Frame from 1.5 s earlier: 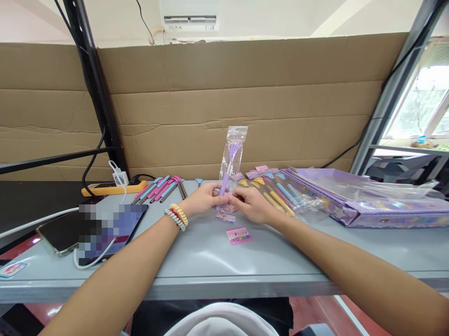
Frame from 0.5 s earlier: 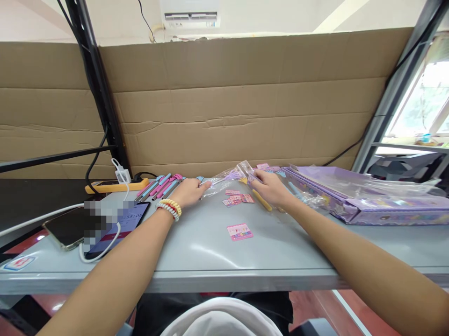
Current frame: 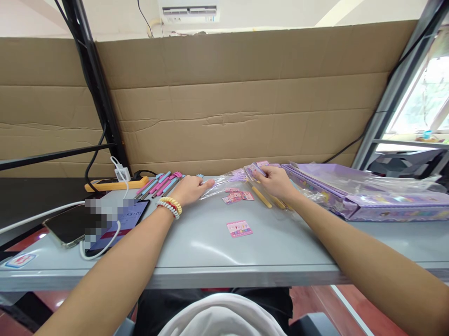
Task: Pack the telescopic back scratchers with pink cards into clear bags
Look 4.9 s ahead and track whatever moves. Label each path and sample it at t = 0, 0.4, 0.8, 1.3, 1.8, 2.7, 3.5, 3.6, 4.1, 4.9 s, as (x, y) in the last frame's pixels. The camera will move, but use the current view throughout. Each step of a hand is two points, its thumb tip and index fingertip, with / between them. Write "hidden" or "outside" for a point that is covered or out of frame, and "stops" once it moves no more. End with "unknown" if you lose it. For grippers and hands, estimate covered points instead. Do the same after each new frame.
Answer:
small pink printed card: (255, 171) (257, 174) (257, 174) (257, 177) (259, 173) (263, 172) (266, 173) (266, 173) (263, 169) (259, 174)
right hand: (255, 172)/(263, 181) (258, 182)/(260, 184) (261, 180)/(267, 183) (259, 185)/(265, 185) (261, 182)/(269, 181) (261, 183)/(261, 180) (262, 177)/(261, 177) (259, 176)/(260, 177) (254, 177)/(258, 174) (252, 179)/(257, 174)

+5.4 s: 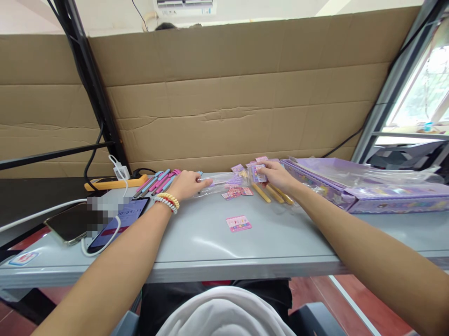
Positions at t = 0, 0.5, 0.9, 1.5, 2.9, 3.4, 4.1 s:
small pink printed card: (259, 173) (257, 173) (259, 173) (257, 177) (258, 177) (258, 181) (259, 184)
right hand: (256, 172)/(251, 170) (253, 174)/(257, 175) (255, 171)/(255, 172) (250, 175)/(253, 174) (254, 171)/(254, 171) (257, 174)/(252, 176) (255, 178)/(253, 181)

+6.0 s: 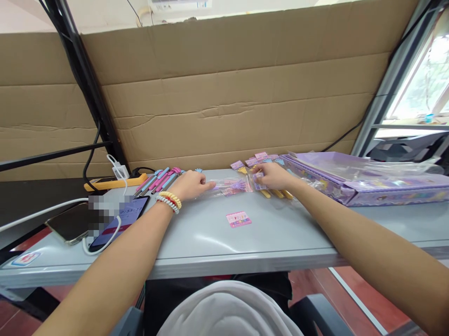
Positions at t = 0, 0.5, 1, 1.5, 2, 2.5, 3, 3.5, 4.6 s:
small pink printed card: (258, 180) (258, 173) (253, 167) (252, 166) (251, 168) (252, 172) (253, 179) (256, 176) (257, 177)
right hand: (259, 180)/(253, 175) (255, 174)/(256, 173) (251, 174)/(259, 175) (251, 173)/(254, 174) (252, 167)/(250, 173) (249, 164)/(251, 175) (252, 172)/(246, 173) (255, 169)/(250, 170) (255, 165)/(253, 171)

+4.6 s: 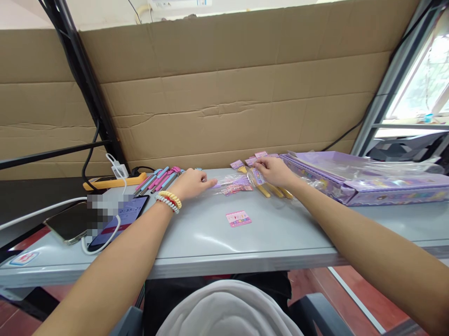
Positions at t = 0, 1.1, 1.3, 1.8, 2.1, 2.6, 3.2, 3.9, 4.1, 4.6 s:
purple back scratcher in clear bag: (232, 182) (233, 158) (245, 164) (244, 169) (250, 166) (248, 165) (249, 153) (247, 150) (242, 149) (238, 145)
small pink printed card: (257, 176) (253, 142) (268, 151) (270, 149) (274, 148) (271, 143) (273, 129) (264, 121) (253, 116) (242, 109)
left hand: (217, 180)/(203, 188) (215, 166)/(203, 181) (226, 172)/(209, 185) (220, 175)/(223, 182) (203, 186)/(219, 174) (223, 191)/(218, 190) (227, 176)/(219, 178) (235, 180)/(227, 170) (238, 187)/(234, 186) (236, 184)/(232, 186)
right hand: (255, 165)/(253, 170) (238, 181)/(241, 151) (230, 190)/(224, 169) (238, 174)/(232, 168) (247, 168)/(239, 164) (245, 168)/(238, 165) (239, 169)/(235, 154) (232, 186)/(233, 163) (231, 188)/(234, 152) (231, 187)/(231, 175)

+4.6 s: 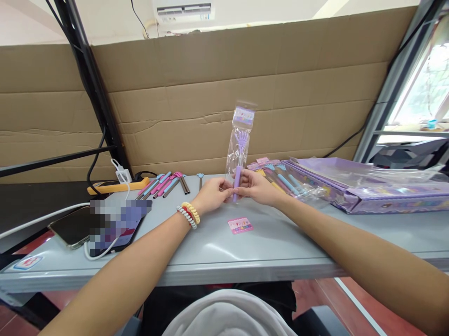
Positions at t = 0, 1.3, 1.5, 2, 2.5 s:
purple back scratcher in clear bag: (240, 152) (282, 176) stops
small pink printed card: (243, 118) (268, 154) stops
left hand: (238, 190)/(234, 192) (214, 189)/(210, 192) (212, 189)/(208, 191) (206, 194)/(202, 191) (206, 191)/(199, 192)
right hand: (233, 193)/(233, 181) (288, 176)/(285, 173) (273, 170)/(272, 165) (236, 191)/(236, 187) (238, 196)/(238, 194)

